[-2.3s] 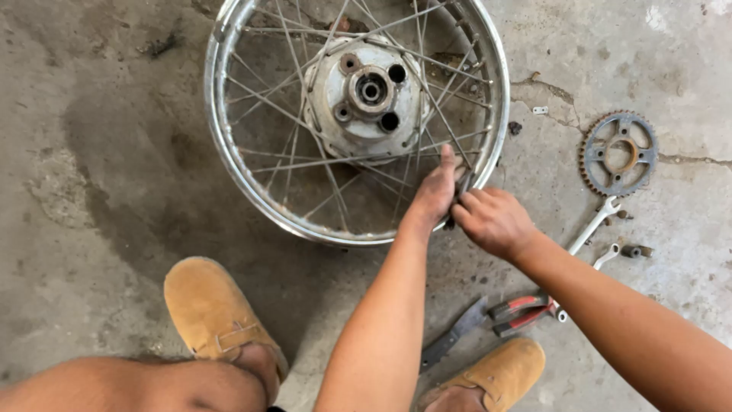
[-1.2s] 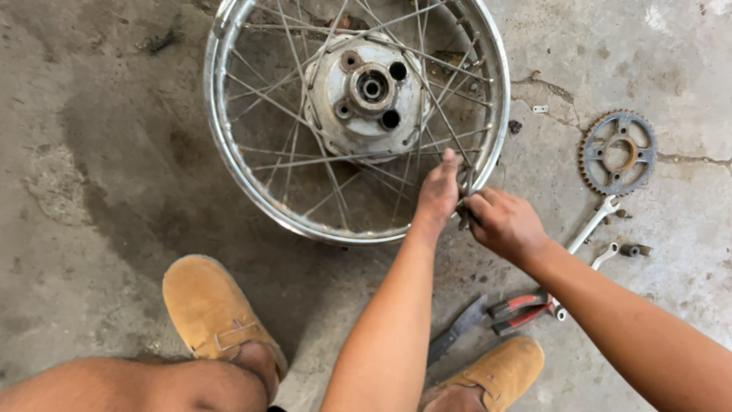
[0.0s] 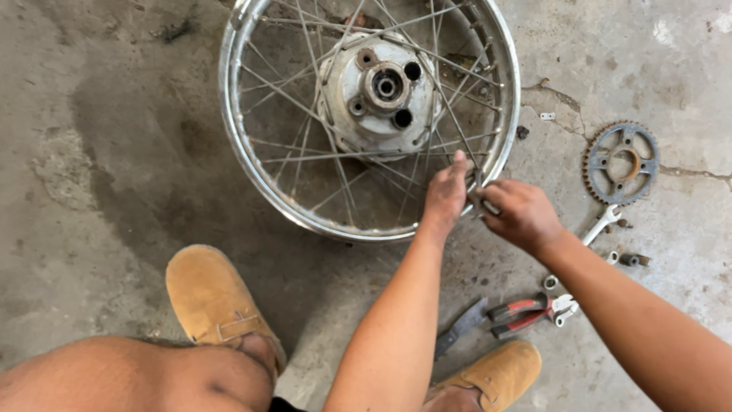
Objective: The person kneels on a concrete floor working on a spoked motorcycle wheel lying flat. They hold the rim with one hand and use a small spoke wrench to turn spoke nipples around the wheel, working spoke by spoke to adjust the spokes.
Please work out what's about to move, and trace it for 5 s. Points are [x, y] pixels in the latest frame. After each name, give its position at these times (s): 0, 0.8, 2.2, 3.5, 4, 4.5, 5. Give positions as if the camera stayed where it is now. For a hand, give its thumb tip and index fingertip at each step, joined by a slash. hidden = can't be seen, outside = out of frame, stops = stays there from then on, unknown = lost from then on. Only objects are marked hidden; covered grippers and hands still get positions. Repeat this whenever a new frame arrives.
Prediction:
small dark spoke wrench: [479, 197] [474, 201] [492, 201] [507, 157] [487, 185] [507, 155] [473, 194]
left hand: [459, 153]/[473, 166] [459, 154]/[473, 162] [452, 149]/[467, 155] [445, 155]/[461, 158] [456, 152]/[468, 158] stops
right hand: [481, 208]/[484, 197] [479, 223]/[482, 209] [493, 204]/[495, 195] [510, 159]/[515, 155] [479, 186]/[488, 180] [505, 151]/[513, 153] [474, 207]/[477, 203]

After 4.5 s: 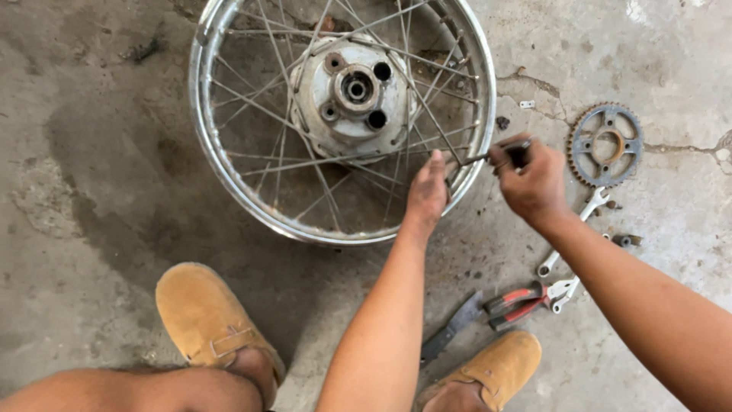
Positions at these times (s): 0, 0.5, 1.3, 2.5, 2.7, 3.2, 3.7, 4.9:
small dark spoke wrench: [492, 153] [462, 194] [504, 160] [452, 198] [451, 196] [480, 182] [478, 183] [499, 156]
right hand: [489, 149]/[497, 151] [464, 207]/[466, 202] [512, 164]/[517, 163] [455, 207]/[455, 206] [455, 205]/[454, 206] [481, 191]/[480, 177] [467, 185]/[479, 179] [502, 153]/[506, 149]

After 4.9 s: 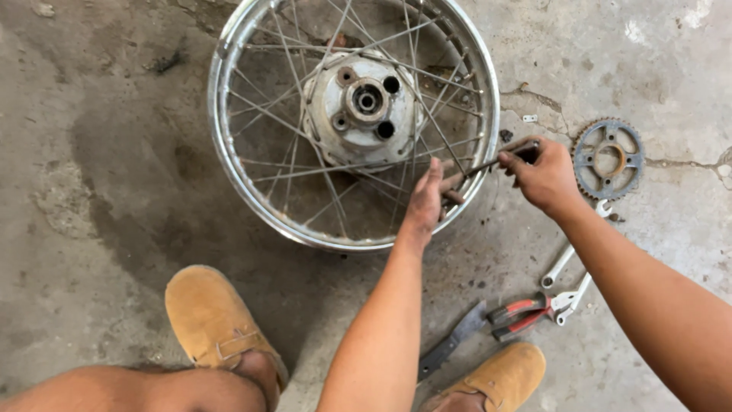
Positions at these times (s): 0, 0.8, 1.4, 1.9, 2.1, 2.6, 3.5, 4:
small dark spoke wrench: [499, 160] [449, 201] [493, 165] [452, 201] [464, 194] [499, 156] [475, 121] [471, 143]
left hand: [433, 160]/[450, 163] [439, 161]/[452, 166] [436, 166]/[446, 167] [440, 164]/[453, 170] [431, 163]/[448, 167] [452, 168]/[451, 167] [445, 173]/[444, 168] [455, 182]/[443, 168]
right hand: [502, 158]/[506, 154] [450, 212]/[454, 210] [486, 165]/[495, 164] [451, 213]/[455, 215] [474, 202]/[469, 192] [499, 141]/[503, 150] [468, 134]/[468, 133] [475, 151]/[475, 147]

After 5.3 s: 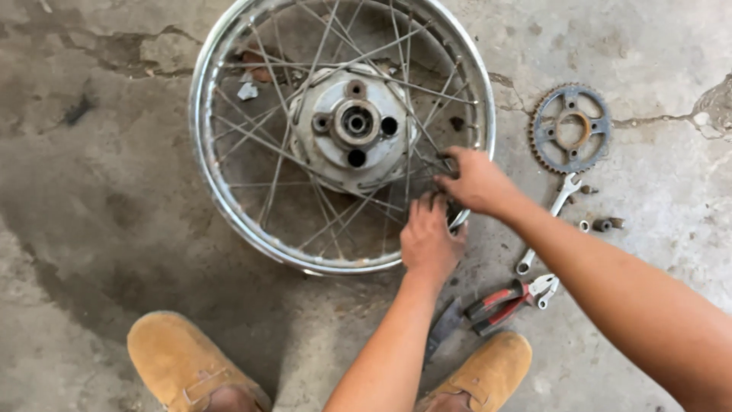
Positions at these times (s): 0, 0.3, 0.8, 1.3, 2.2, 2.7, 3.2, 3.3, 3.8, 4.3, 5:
spoked motorcycle wheel: [345, 126] [338, 139] [355, 127] [365, 132] [355, 135] [349, 138] stops
small dark spoke wrench: [447, 164] [445, 167] [469, 177] [483, 198] [445, 257] [469, 213] [451, 249] [442, 260] [457, 201] [440, 259] [446, 262]
left hand: [463, 229]/[444, 199] [476, 223]/[456, 196] [461, 225]/[458, 202] [429, 244]/[430, 235] [430, 255]/[419, 237] [435, 255]/[419, 239] [435, 254]/[420, 232] [434, 256]/[420, 232] [430, 254]/[414, 241] [427, 263]/[415, 237] [429, 260]/[418, 238]
right hand: [439, 183]/[441, 158] [435, 185]/[438, 162] [465, 183]/[466, 168] [478, 191]/[481, 185] [435, 269]/[442, 259] [472, 209]/[479, 207] [438, 257]/[452, 249] [436, 274]/[440, 258] [455, 200]/[463, 193] [431, 273]/[437, 257] [441, 267]/[437, 257]

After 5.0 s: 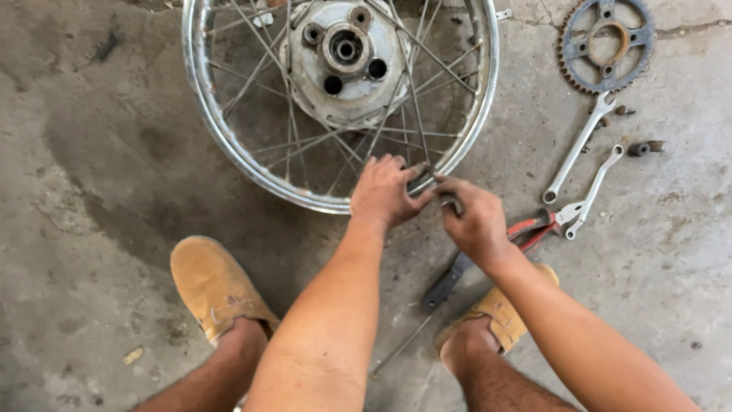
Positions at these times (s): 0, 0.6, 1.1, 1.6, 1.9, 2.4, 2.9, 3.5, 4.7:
spoked motorcycle wheel: [342, 63] [338, 68] [348, 66] [349, 68] [343, 67] [341, 67] [343, 72] [344, 76] [338, 78]
small dark spoke wrench: [446, 195] [487, 147] [459, 170] [482, 148] [460, 175] [473, 151] [448, 191] [449, 201] [448, 193]
right hand: [441, 199]/[436, 190] [484, 148]/[497, 145] [447, 177]/[461, 173] [480, 145]/[484, 150] [448, 176]/[452, 170] [475, 152]/[477, 159] [434, 188]/[437, 174] [437, 203]/[441, 189] [436, 193]/[442, 183]

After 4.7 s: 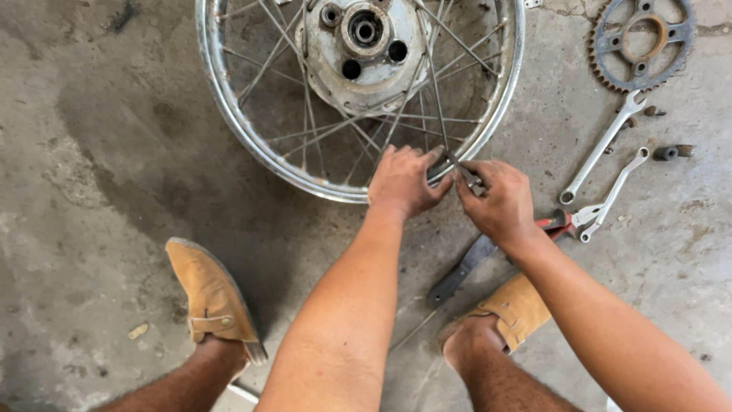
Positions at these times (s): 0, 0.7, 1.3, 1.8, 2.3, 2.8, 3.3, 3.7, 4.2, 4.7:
small dark spoke wrench: [467, 175] [466, 177] [490, 133] [466, 170] [484, 147] [470, 169] [441, 188] [438, 186] [482, 145] [458, 181]
left hand: [452, 178]/[440, 152] [453, 179]/[441, 154] [454, 176]/[442, 153] [450, 174]/[438, 155] [452, 179]/[441, 151] [454, 179]/[440, 150] [443, 190]/[436, 158] [433, 168]/[443, 164] [453, 184]/[446, 157] [452, 183]/[443, 153]
right hand: [454, 174]/[461, 165] [453, 181]/[463, 169] [492, 129]/[497, 136] [458, 173]/[464, 158] [479, 150]/[486, 141] [459, 179]/[464, 160] [448, 202]/[445, 189] [438, 192]/[449, 187] [484, 147]/[494, 141] [451, 195]/[459, 174]

